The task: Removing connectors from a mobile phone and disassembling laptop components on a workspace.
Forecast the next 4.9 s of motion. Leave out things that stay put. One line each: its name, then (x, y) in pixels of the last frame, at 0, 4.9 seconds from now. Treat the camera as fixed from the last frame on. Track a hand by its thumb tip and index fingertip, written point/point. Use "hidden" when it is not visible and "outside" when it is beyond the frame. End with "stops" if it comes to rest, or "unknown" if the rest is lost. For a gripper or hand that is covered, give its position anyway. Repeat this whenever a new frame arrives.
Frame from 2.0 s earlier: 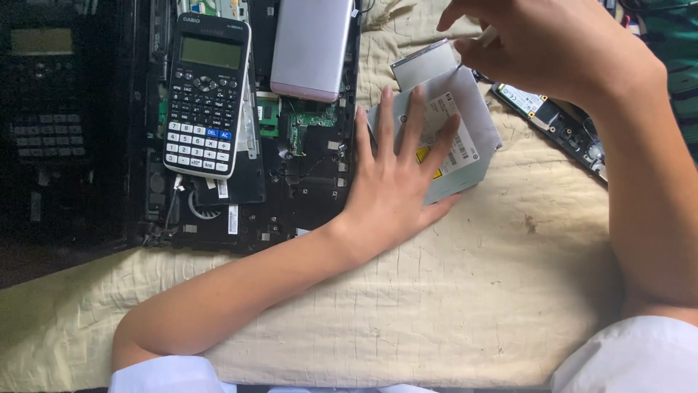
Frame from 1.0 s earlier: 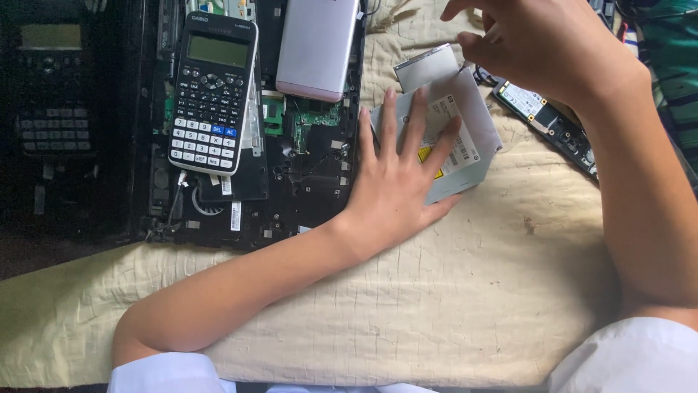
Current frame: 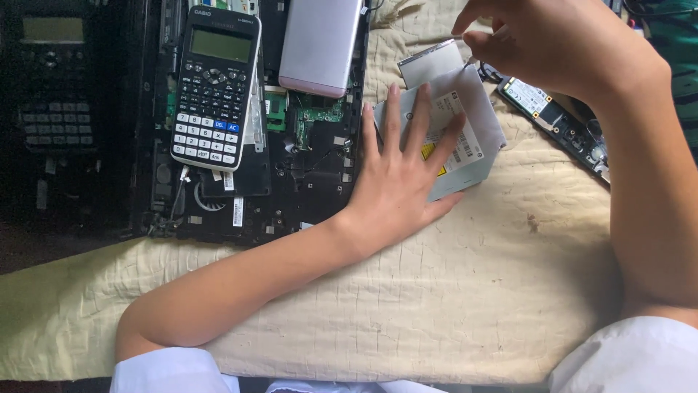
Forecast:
silver laptop optical drive: (441, 132) (204, 29)
left hand: (466, 197)/(464, 114) (332, 14)/(325, 40)
right hand: (480, 44)/(465, 38) (531, 73)/(548, 53)

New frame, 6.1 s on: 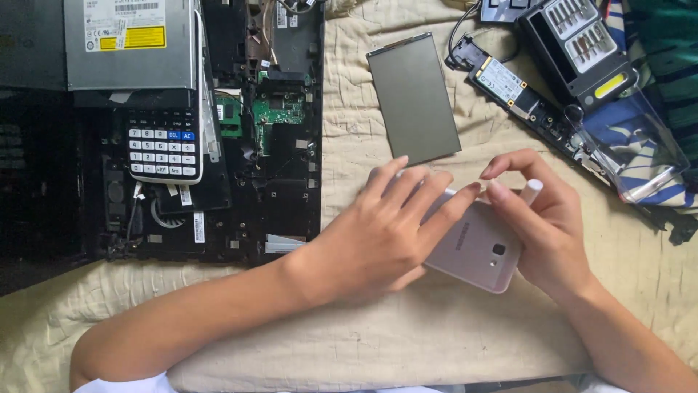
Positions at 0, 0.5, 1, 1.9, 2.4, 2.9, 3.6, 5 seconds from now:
white precision screwdriver: (529, 193) (516, 201) (493, 218) (510, 209) (481, 250) (482, 245) (488, 244) (500, 243)
pink Samsung phone: (449, 235) (431, 246) (411, 256) (414, 234) (411, 225) stops
left hand: (435, 257)/(473, 186) (422, 235)/(454, 199) (450, 274)/(454, 233) (468, 271)/(463, 243) (451, 227)/(449, 226) (433, 195)/(436, 195) (448, 222)/(451, 212) (420, 163)/(414, 144)
right hand: (496, 186)/(493, 180) (504, 192)/(475, 191) (483, 215)/(443, 203) (478, 193)/(465, 192) (462, 223)/(446, 206) (453, 223)/(445, 203) (472, 217)/(448, 203) (466, 220)/(474, 228)

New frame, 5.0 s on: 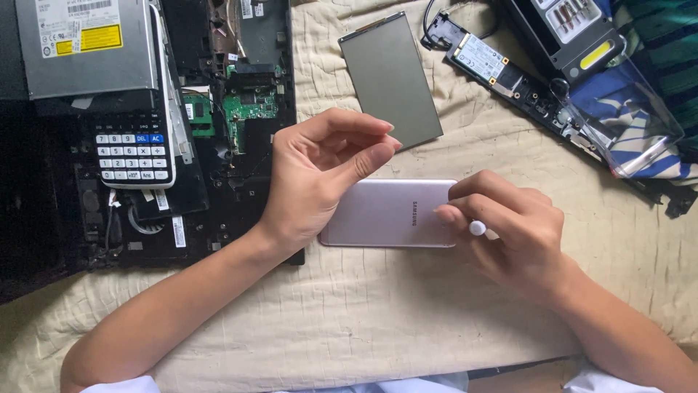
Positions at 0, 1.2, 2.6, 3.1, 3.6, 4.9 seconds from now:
white precision screwdriver: (483, 230) (481, 229) (496, 223) (489, 209) (484, 212) (495, 215)
left hand: (393, 152)/(386, 132) (403, 183)/(380, 158) (431, 212)/(407, 163) (430, 212)/(416, 183) (430, 217)/(418, 187) (415, 258)/(414, 171)
right hand: (447, 208)/(457, 216) (471, 204)/(438, 172) (432, 224)/(443, 210) (433, 224)/(442, 220) (432, 229)/(439, 223) (467, 186)/(451, 179)

